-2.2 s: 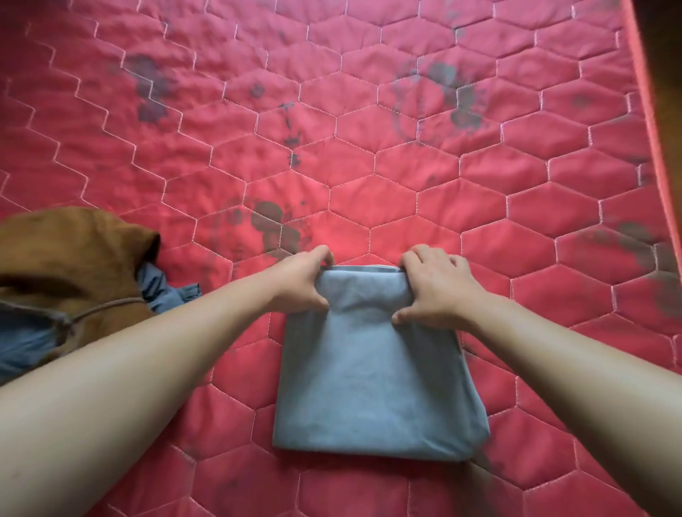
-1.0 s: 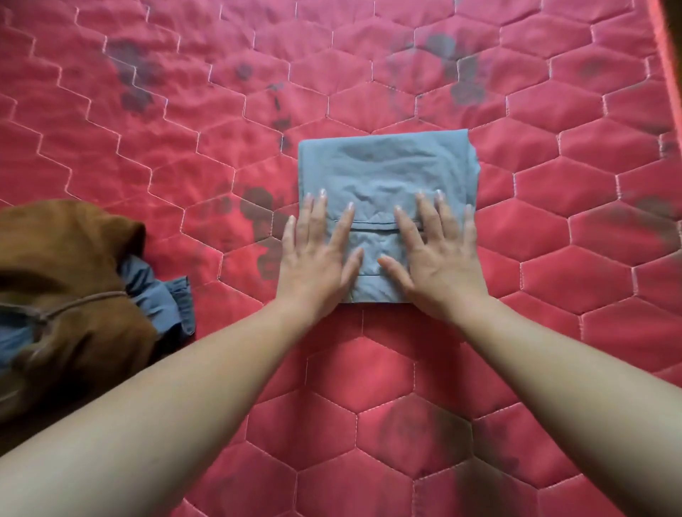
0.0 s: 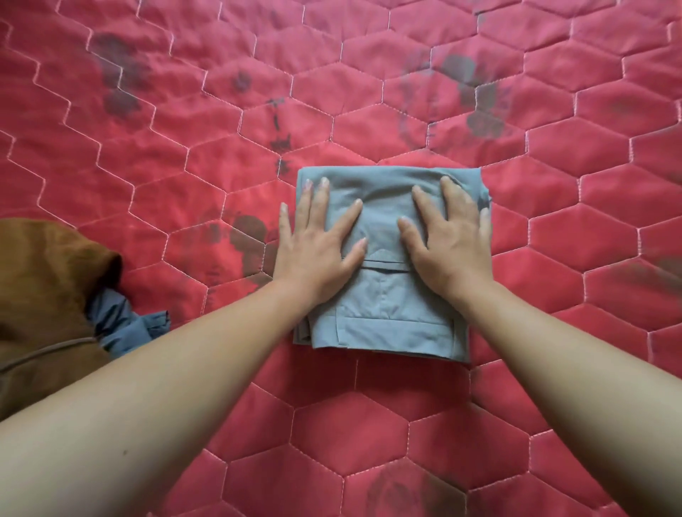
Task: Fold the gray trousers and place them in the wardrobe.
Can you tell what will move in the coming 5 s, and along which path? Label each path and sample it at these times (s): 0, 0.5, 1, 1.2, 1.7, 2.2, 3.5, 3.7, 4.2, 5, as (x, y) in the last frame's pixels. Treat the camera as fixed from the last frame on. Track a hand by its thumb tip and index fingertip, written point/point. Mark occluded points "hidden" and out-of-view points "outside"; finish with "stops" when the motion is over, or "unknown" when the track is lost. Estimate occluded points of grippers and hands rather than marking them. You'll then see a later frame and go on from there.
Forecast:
folded gray trousers: (388, 259) (386, 272) (355, 307) hidden hidden hidden hidden hidden hidden hidden
left hand: (362, 240)/(352, 199) (329, 255)/(325, 249) (220, 305)/(220, 243) unknown
right hand: (402, 220)/(418, 190) (439, 262)/(443, 260) (463, 326)/(460, 263) unknown

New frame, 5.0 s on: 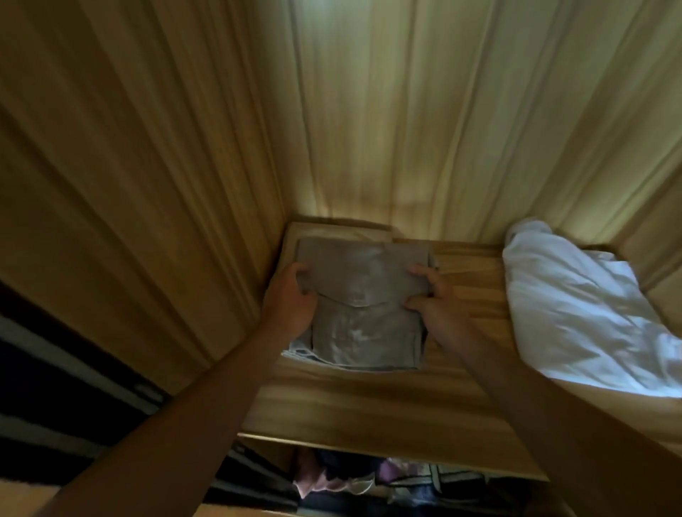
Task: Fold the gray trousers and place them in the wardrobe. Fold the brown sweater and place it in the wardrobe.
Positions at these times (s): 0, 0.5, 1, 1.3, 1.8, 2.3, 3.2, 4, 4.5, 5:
folded gray trousers: (360, 304) (339, 256) (333, 257) (333, 257) (333, 257) (333, 257) hidden hidden hidden hidden
left hand: (312, 290)/(308, 268) (289, 259)/(289, 239) (321, 246)/(305, 228) (319, 252)/(307, 231) (309, 260)/(300, 257) (331, 398)/(325, 379) unknown
right hand: (405, 300)/(404, 269) (369, 263)/(367, 249) (336, 254)/(353, 233) (334, 254)/(351, 235) (340, 259)/(350, 243) (368, 397)/(376, 373) unknown

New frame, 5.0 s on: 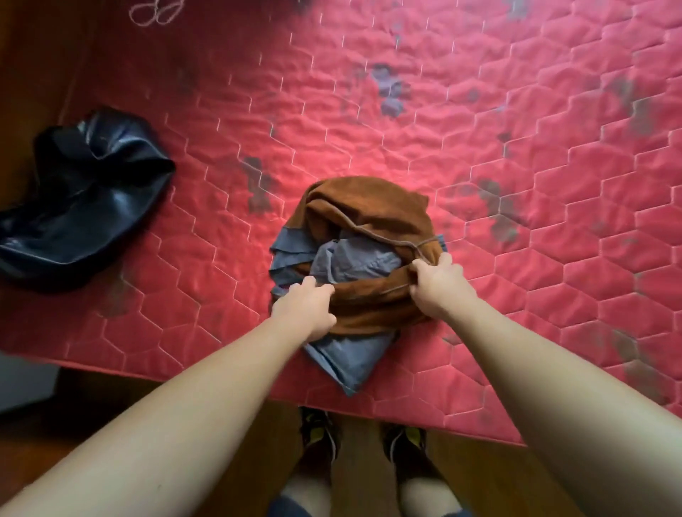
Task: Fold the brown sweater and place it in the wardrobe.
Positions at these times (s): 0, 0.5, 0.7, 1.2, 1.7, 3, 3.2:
brown sweater with gray trim: (364, 245) (369, 254) (372, 232) hidden hidden hidden hidden
left hand: (330, 314)/(331, 291) (321, 205)/(345, 243) (328, 160)/(332, 169) unknown
right hand: (413, 286)/(415, 274) (397, 223)/(387, 204) (346, 149)/(319, 124) unknown

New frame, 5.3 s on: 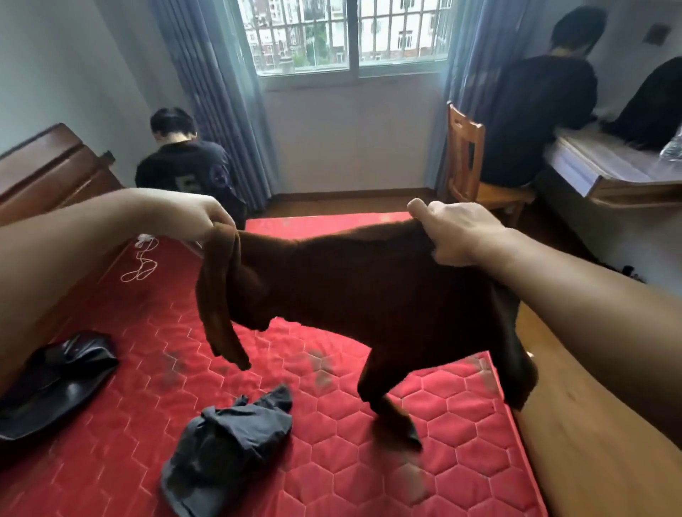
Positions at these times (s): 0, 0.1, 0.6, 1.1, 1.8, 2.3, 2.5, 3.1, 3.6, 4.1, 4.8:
brown sweater with gray trim: (378, 293) (378, 288) (416, 302) (385, 298) (390, 311) (368, 298) (362, 305) (367, 292) (377, 294) (383, 164) (386, 334)
left hand: (217, 250)/(226, 255) (211, 249)/(226, 265) (376, 236)/(380, 240) (333, 213)/(344, 218) (359, 262)/(366, 243) (340, 241)/(359, 240) (329, 247)/(330, 231) (289, 243)/(288, 244) (301, 241)/(311, 242) (295, 126)/(313, 120) (326, 389)/(333, 390)
right hand: (435, 248)/(420, 214) (429, 240)/(419, 216) (420, 234)/(413, 204) (434, 293)/(431, 282) (380, 258)/(378, 240) (398, 327)/(396, 318) (418, 304)/(415, 296) (452, 272)/(455, 275) (457, 254)/(454, 247) (483, 113)/(472, 108) (437, 388)/(428, 386)

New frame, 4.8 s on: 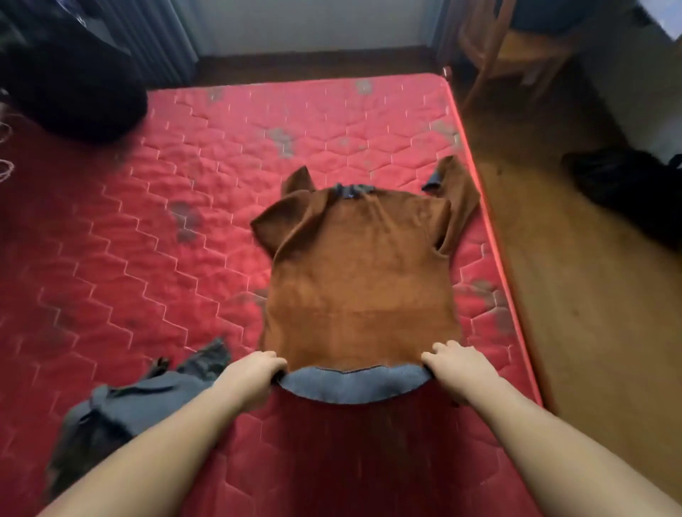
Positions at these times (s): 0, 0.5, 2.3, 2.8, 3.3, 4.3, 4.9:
brown sweater with gray trim: (362, 282) (359, 318) (352, 301) (344, 297) (334, 292) (367, 313) (362, 309)
left hand: (266, 377)/(277, 380) (275, 442)/(283, 446) (278, 214)/(270, 208) unknown
right hand: (441, 366)/(427, 359) (430, 436)/(418, 430) (320, 261)/(324, 240) (320, 263)/(325, 242) (319, 262)/(324, 245) (311, 291)/(315, 296) (292, 237)/(293, 245)

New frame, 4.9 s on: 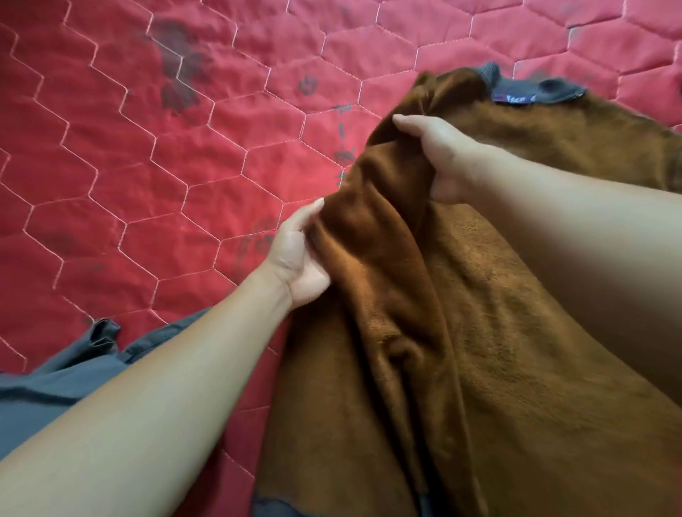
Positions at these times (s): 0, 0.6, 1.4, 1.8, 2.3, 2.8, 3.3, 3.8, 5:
brown sweater with gray trim: (496, 309) (495, 292) (496, 314) (487, 319) (487, 319) (487, 319) (487, 319) (490, 305) (470, 314)
left hand: (333, 207)/(353, 207) (357, 284)/(362, 273) (377, 480)/(364, 436) (398, 321)/(392, 271) (397, 263)/(378, 207) (528, 291)/(528, 241) outside (673, 155)/(659, 207) (536, 477)/(540, 471)
right hand: (388, 123)/(382, 143) (395, 183)/(385, 208) outside (400, 461)/(411, 395) (514, 335)/(539, 283) (607, 304)/(641, 260) outside outside/(637, 318) (559, 465)/(557, 462)

